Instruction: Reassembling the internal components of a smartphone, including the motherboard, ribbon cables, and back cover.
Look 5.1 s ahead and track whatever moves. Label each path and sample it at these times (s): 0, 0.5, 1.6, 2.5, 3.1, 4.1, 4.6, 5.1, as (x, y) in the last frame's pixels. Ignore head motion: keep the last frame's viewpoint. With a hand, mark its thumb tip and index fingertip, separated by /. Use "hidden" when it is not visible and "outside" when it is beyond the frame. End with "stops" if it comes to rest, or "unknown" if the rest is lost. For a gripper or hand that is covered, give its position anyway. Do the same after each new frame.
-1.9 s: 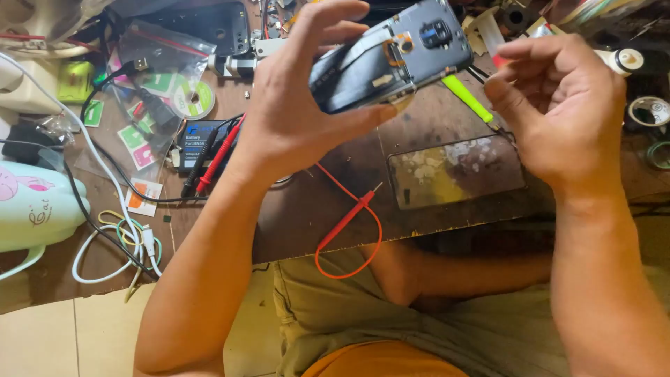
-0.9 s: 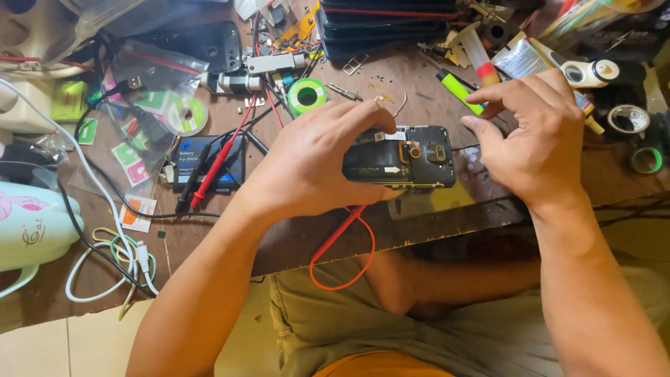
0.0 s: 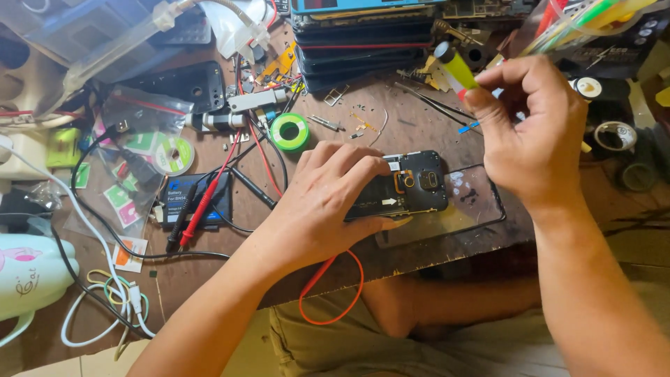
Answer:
opened black smartphone: (385, 185) (383, 188) (365, 197) stops
lime green screwdriver: (462, 76) (403, 73) (411, 92) (399, 107) (378, 134) (372, 139) stops
left hand: (387, 223)/(386, 171) (381, 224)/(387, 171) (357, 157)/(347, 134) (348, 149)/(339, 148) (348, 153)/(335, 151) stops
right hand: (463, 90)/(485, 86) (396, 88)/(414, 66) (419, 93)/(442, 52) (409, 107)/(442, 64) (387, 129)/(431, 88) (386, 133)/(429, 91) (386, 135)/(428, 94) (385, 138)/(427, 97)

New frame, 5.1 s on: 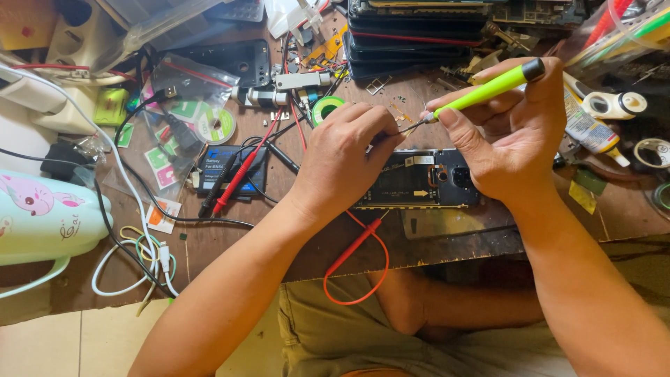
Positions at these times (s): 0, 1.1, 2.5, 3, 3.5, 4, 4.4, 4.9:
opened black smartphone: (415, 179) (415, 179) (441, 175) (438, 174) (436, 174) (434, 176) stops
lime green screwdriver: (477, 94) (487, 91) (551, 98) (546, 97) (525, 105) (531, 105) (517, 101) (517, 107)
left hand: (398, 139)/(390, 135) (404, 134)/(392, 130) (439, 214)/(464, 167) (440, 214)/(463, 167) stops
right hand: (440, 122)/(495, 82) (445, 119)/(502, 77) (510, 121)/(613, 55) (506, 120)/(602, 56) (503, 124)/(565, 65) (512, 93)/(579, 64) (518, 95)/(560, 65) (511, 101)/(563, 76)

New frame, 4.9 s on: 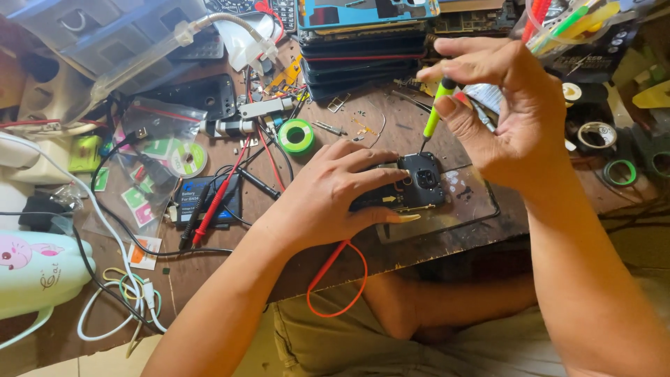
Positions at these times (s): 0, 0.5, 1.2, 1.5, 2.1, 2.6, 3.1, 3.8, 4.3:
lime green screwdriver: (437, 113) (444, 108) (448, 65) (406, 74) (380, 83) (447, 79) (458, 109) (448, 110) (449, 112)
left hand: (395, 218)/(405, 175) (396, 219)/(406, 174) (396, 219)/(405, 174) (392, 220)/(402, 176) (392, 220)/(398, 176) (392, 198)/(393, 162) (378, 162)/(373, 151) (375, 156)/(371, 148) (370, 157)/(370, 151)
right hand: (433, 108)/(466, 83) (436, 106)/(474, 81) (429, 78)/(477, 19) (401, 81)/(441, 41) (378, 88)/(411, 56) (446, 85)/(495, 47) (462, 113)/(504, 76) (450, 113)/(492, 77) (449, 114)/(494, 79)

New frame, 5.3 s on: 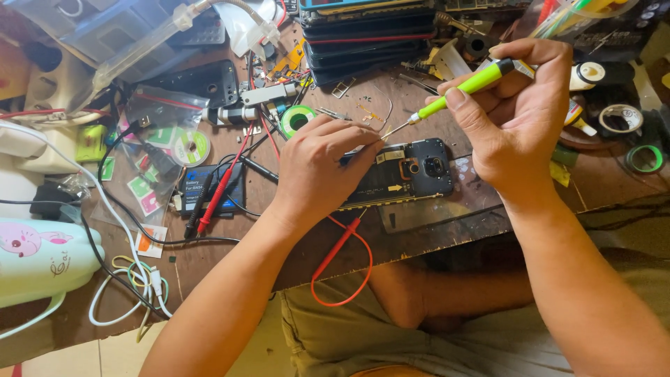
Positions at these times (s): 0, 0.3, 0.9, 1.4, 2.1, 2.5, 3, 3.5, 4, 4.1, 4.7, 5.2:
lime green screwdriver: (456, 92) (455, 93) (455, 99) (451, 101) (514, 95) (503, 99) (488, 108) (479, 108) (491, 111) (480, 114) (474, 118) (485, 112)
left hand: (373, 144)/(375, 139) (373, 144)/(375, 140) (373, 144)/(375, 139) (377, 144)/(378, 139) (407, 200)/(405, 154) stops
right hand: (455, 97)/(505, 55) (451, 97)/(504, 57) (438, 115)/(509, 68) (434, 119)/(503, 70) (502, 95)/(565, 44) (493, 97)/(547, 54) (481, 115)/(515, 74) (477, 105)/(509, 86) (473, 109)/(519, 87) (481, 110)/(512, 88) (471, 116)/(512, 96) (468, 111)/(520, 89)

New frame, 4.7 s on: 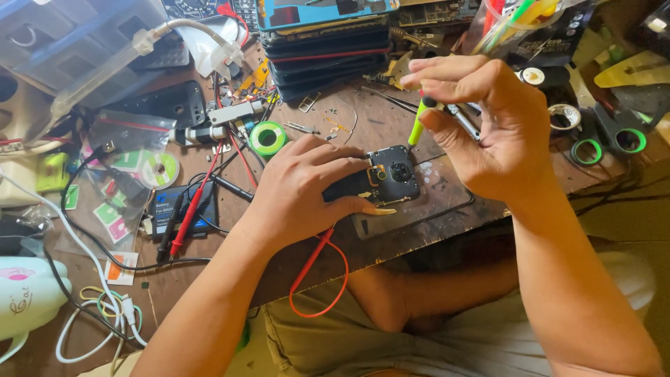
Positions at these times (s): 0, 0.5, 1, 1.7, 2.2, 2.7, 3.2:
lime green screwdriver: (420, 121) (430, 116) (423, 113) (422, 110) (439, 81) (394, 66) (389, 68)
right hand: (418, 120)/(449, 100) (416, 116)/(456, 93) (415, 121)/(447, 90) (412, 122)/(448, 83) (428, 87)/(469, 28) (398, 63)/(431, 36) (387, 69)/(417, 43)

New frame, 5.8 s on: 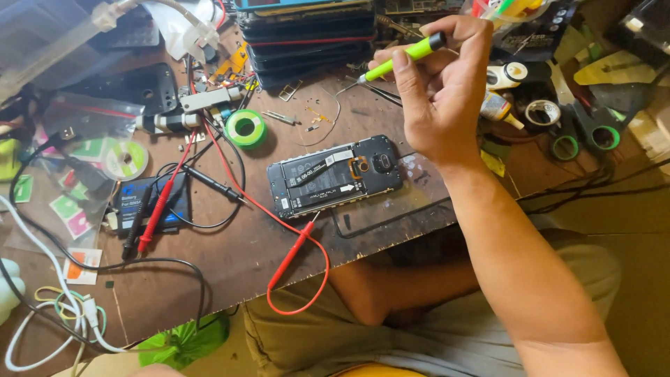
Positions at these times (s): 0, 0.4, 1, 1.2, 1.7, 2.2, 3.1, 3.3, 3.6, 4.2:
lime green screwdriver: (396, 64) (401, 60) (415, 58) (405, 62) (393, 72) (391, 74) (391, 74) (388, 76) (387, 73) (410, 60)
right hand: (400, 59)/(433, 37) (404, 57)/(438, 31) (427, 47)/(460, 12) (412, 59)/(444, 21) (400, 70)/(429, 34) (398, 72)/(426, 36) (396, 72)/(424, 39) (388, 73)/(420, 40) (378, 77)/(423, 36) (397, 65)/(462, 25)

